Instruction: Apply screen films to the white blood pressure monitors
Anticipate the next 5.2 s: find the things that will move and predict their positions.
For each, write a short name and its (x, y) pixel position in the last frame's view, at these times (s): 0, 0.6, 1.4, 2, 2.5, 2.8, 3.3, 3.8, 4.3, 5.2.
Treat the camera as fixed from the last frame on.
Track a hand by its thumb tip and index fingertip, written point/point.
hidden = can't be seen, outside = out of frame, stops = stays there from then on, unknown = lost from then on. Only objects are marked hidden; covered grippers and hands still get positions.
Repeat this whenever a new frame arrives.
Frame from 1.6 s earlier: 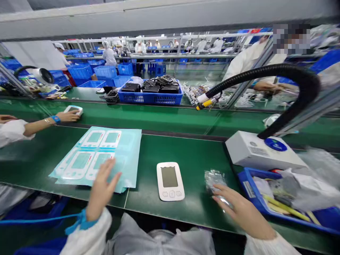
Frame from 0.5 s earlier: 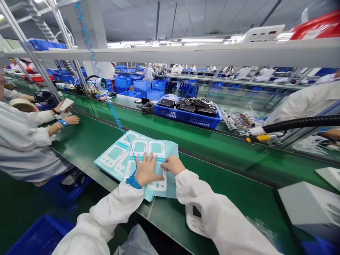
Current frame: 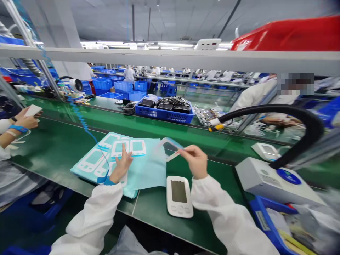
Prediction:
white blood pressure monitor: (179, 196) (179, 196) (179, 193) (181, 194) (181, 192) (181, 192) (181, 190) (182, 191) (184, 192) (191, 199)
white screen film with blue stripe: (170, 148) (202, 131) (189, 180) (184, 178) (183, 179) (183, 179) (183, 180) (186, 186) (188, 189) (194, 200)
right hand: (179, 150)/(182, 153) (207, 130)/(208, 132) (196, 182)/(193, 175) (190, 183)/(187, 177) (189, 183)/(187, 178) (188, 183)/(186, 178) (187, 182)/(184, 177) (181, 176)/(185, 179) (186, 176)/(183, 175) (185, 217)/(191, 193)

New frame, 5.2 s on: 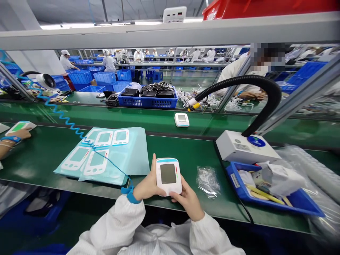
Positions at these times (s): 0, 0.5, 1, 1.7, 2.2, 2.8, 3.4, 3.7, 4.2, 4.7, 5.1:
white blood pressure monitor: (168, 176) (167, 170) (163, 146) (157, 116) stops
white screen film with blue stripe: (168, 176) (167, 169) (162, 145) (157, 115) stops
white blood pressure monitor with blue stripe: (182, 120) (182, 120) (182, 120) (166, 106) (147, 144) (144, 115) (131, 112) stops
left hand: (169, 196)/(152, 155) (165, 183)/(154, 150) (163, 172)/(165, 167) (161, 169)/(162, 167) (164, 166)/(164, 160) (160, 164)/(157, 157) (162, 166)/(160, 160) (162, 173)/(167, 169) (175, 164)/(177, 156) (173, 167)/(178, 160) (174, 168)/(179, 161)
right hand: (171, 193)/(176, 171) (178, 185)/(177, 169) unknown

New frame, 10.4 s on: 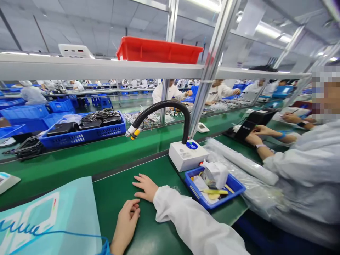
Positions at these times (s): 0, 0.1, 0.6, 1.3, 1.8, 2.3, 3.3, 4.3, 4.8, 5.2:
white blood pressure monitor: (202, 127) (202, 127) (202, 127) (202, 127) (202, 127) (202, 127) (202, 127) (202, 127) (202, 127) (162, 140)

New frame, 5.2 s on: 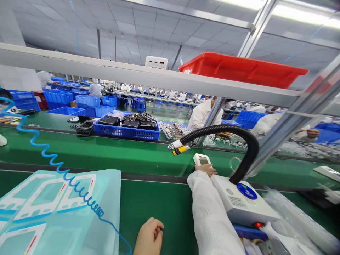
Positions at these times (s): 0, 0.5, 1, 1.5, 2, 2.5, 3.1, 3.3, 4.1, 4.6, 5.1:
white blood pressure monitor: (202, 161) (153, 161) outside outside outside outside outside stops
white screen film with blue stripe: (78, 191) (78, 191) (78, 191) (78, 191) (78, 191) (78, 191) (78, 191) (78, 191) (79, 194) (156, 163) (163, 158)
clear protective plastic film: hidden hidden (138, 214) outside outside outside outside hidden hidden hidden hidden
left hand: (160, 232)/(165, 232) (159, 228)/(161, 221) (120, 225)/(118, 203) outside outside/(110, 250) outside/(121, 234) (52, 227)/(53, 200) (62, 209)/(59, 197) (72, 171)/(77, 170) (64, 169)/(67, 166) outside/(99, 228)
right hand: (194, 161)/(207, 159) (156, 161)/(167, 153) (139, 249)/(159, 203) outside outside outside outside/(208, 250) (170, 248)/(165, 234) (90, 179)/(89, 180) (166, 157)/(166, 159) (172, 155)/(172, 157)

